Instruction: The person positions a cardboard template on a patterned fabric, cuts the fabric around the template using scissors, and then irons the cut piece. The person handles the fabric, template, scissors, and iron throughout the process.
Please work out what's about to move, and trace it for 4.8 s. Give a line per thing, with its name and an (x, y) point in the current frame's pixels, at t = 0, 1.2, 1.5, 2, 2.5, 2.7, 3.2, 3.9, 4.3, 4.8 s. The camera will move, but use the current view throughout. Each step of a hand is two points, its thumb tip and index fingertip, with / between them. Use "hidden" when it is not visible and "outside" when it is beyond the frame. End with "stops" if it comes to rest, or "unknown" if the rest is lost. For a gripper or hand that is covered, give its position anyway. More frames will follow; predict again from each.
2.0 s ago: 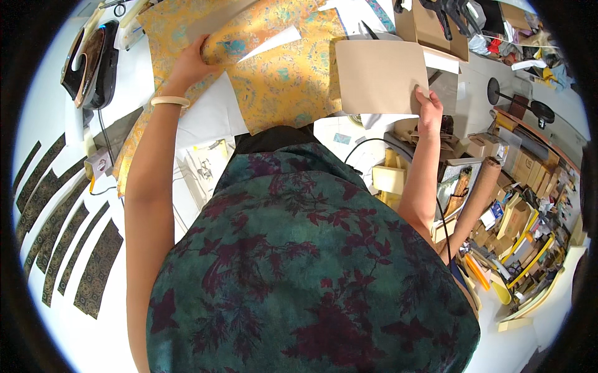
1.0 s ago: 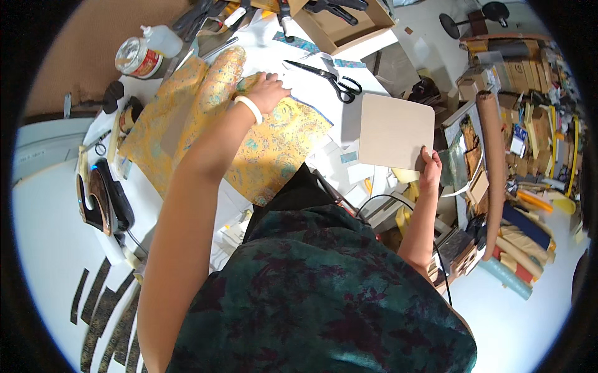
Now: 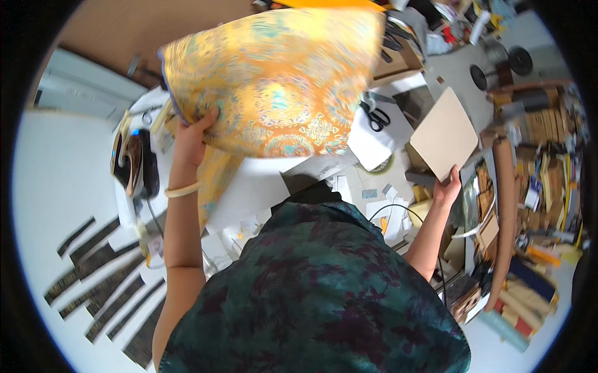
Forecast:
roll of yellow patterned fabric: (217, 173) (217, 173) (207, 147) (225, 178) (231, 183) (234, 184) (286, 112) (286, 112) (213, 196) (228, 184)
loose piece of yellow patterned fabric: (276, 84) (220, 177) (172, 202) (162, 228) (166, 234) (166, 236) (194, 145) (275, 135) (280, 136) (280, 136)
rounded cardboard template: (444, 133) (323, 133) (340, 121) stops
left hand: (214, 107)/(211, 97) (205, 208)/(199, 205) (156, 236)/(149, 233) (149, 261)/(143, 260) (149, 258)/(144, 259) (141, 246)/(136, 246) (180, 178)/(175, 163) (233, 172)/(226, 168) (236, 183)/(229, 176) (249, 191)/(230, 175)
right hand: (456, 166)/(454, 161) (347, 117)/(356, 103) (261, 128)/(238, 115) (280, 165)/(252, 148) (282, 165)/(252, 148) (282, 168)/(253, 149) (258, 127)/(254, 125) (323, 113)/(322, 110) (326, 113)/(325, 112) (332, 109)/(329, 111)

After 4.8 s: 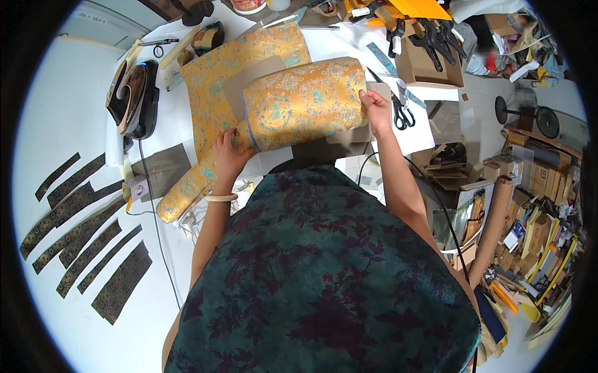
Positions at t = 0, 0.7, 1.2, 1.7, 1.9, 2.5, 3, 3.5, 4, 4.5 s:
roll of yellow patterned fabric: (234, 142) (236, 126) (271, 115) (275, 114) (274, 115) (272, 115) (258, 125) (261, 128) (259, 142) (295, 124)
loose piece of yellow patterned fabric: (305, 104) (308, 101) (351, 103) (355, 111) (355, 112) (356, 108) (383, 105) (382, 130) (382, 130) hidden
left hand: (251, 151)/(234, 130) (256, 119)/(242, 112) (264, 132)/(247, 115) (263, 137)/(246, 117) (264, 138)/(247, 117) (265, 137)/(249, 117) (266, 143)/(244, 118) (254, 149)/(253, 133) (257, 158)/(257, 140) (250, 158)/(248, 137)
right hand: (362, 91)/(358, 91) (363, 102)/(360, 100) (395, 122)/(397, 118) (399, 128)/(401, 126) (398, 129)/(400, 126) (404, 127)/(403, 126) (428, 133)/(434, 138) (463, 144)/(455, 146) (292, 85)/(286, 69) (393, 137)/(405, 134)

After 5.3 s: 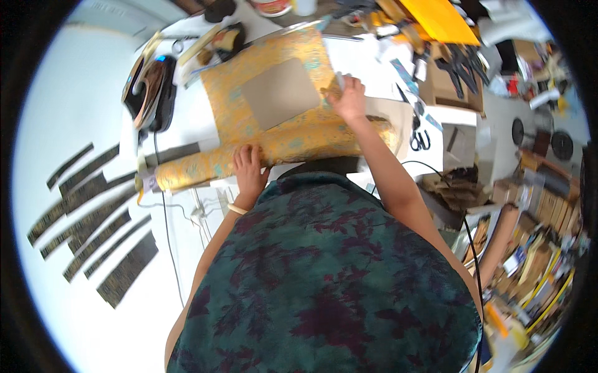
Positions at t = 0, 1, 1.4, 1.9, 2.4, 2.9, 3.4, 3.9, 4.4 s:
roll of yellow patterned fabric: (278, 145) (265, 152) (271, 142) (277, 155) (276, 156) (280, 154) (276, 152) (281, 149) (262, 152)
rounded cardboard template: (280, 93) (283, 94) (303, 63) (266, 118) (253, 124) (253, 123) (251, 120) (255, 118) (257, 117)
left hand: (266, 168)/(258, 144) (232, 140)/(218, 140) (225, 122)/(226, 119) (223, 118)/(231, 120) (231, 124)/(231, 119) (228, 123)/(228, 120) (230, 123)/(229, 120) (231, 122)/(232, 120) (233, 120)/(238, 119)
right hand: (331, 94)/(342, 79) (301, 87)/(292, 56) (341, 56)/(341, 53) (276, 86)/(280, 83) (306, 85)/(320, 73) (337, 96)/(342, 94) (283, 132)/(291, 116) (327, 162)/(333, 165) (281, 155)/(283, 153)

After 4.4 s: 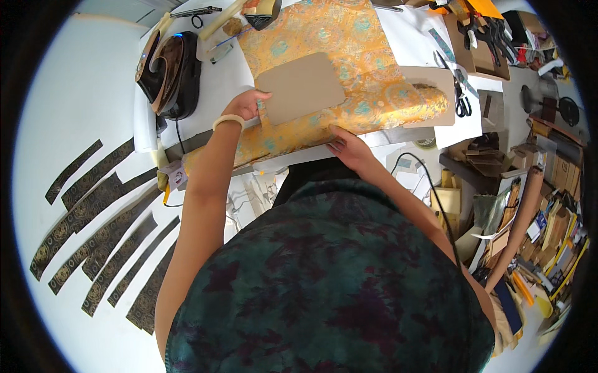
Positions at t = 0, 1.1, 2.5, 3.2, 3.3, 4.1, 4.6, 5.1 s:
roll of yellow patterned fabric: (308, 126) (352, 123) (338, 65) stops
rounded cardboard template: (300, 88) (279, 124) (285, 88) (294, 86) stops
left hand: (272, 94)/(275, 94) (242, 161)/(248, 140) (296, 109)/(302, 111) (282, 123)/(268, 104) (280, 124)/(271, 104) (281, 121)/(271, 96) (286, 124)/(276, 100) (287, 124)/(278, 104)
right hand: (334, 126)/(332, 125) (331, 152)/(323, 125) (329, 102)/(326, 79) (327, 114)/(334, 90) (331, 113)/(335, 90) (343, 116)/(335, 92) (341, 117)/(336, 96) (338, 119)/(333, 95)

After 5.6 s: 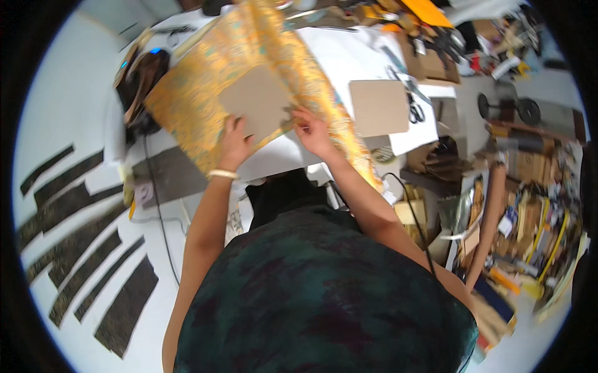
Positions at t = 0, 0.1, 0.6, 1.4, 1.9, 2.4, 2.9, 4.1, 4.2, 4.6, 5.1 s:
black scissors: (411, 100) (411, 100) (408, 97) (448, 123) (342, 164) (328, 143) (326, 140) (326, 137) (326, 136) (322, 130) (314, 120)
left hand: (251, 137)/(243, 117) (249, 139)/(242, 118) (247, 136)/(243, 112) (250, 135)/(248, 105) (252, 130)/(250, 103) (248, 126)/(251, 103) stops
right hand: (306, 123)/(301, 108) (366, 90)/(362, 85) (411, 118)/(418, 112) (452, 151)/(465, 142) (344, 179)/(351, 182) (335, 165)/(337, 166) (333, 161)/(335, 162) (336, 162)/(336, 160) (335, 161)/(335, 160) (330, 154)/(329, 151) (320, 145)/(320, 143)

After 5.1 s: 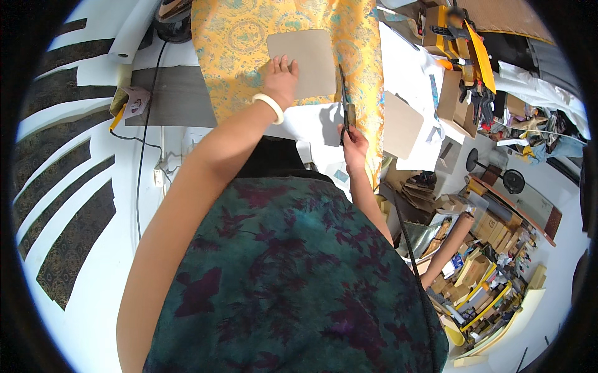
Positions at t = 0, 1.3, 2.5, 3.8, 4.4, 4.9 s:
black scissors: (346, 104) (347, 104) (338, 73) (349, 47) (365, 24) (363, 26)
left hand: (283, 80)/(292, 60) (298, 99)/(299, 73) (296, 99)/(297, 74) (296, 99)/(298, 77) (293, 102)/(296, 74) (291, 111)/(293, 84)
right hand: (340, 129)/(339, 127) (341, 130)/(341, 126) (334, 95)/(333, 91) (358, 66)/(360, 70) (384, 34)/(388, 31) (377, 31)/(385, 35)

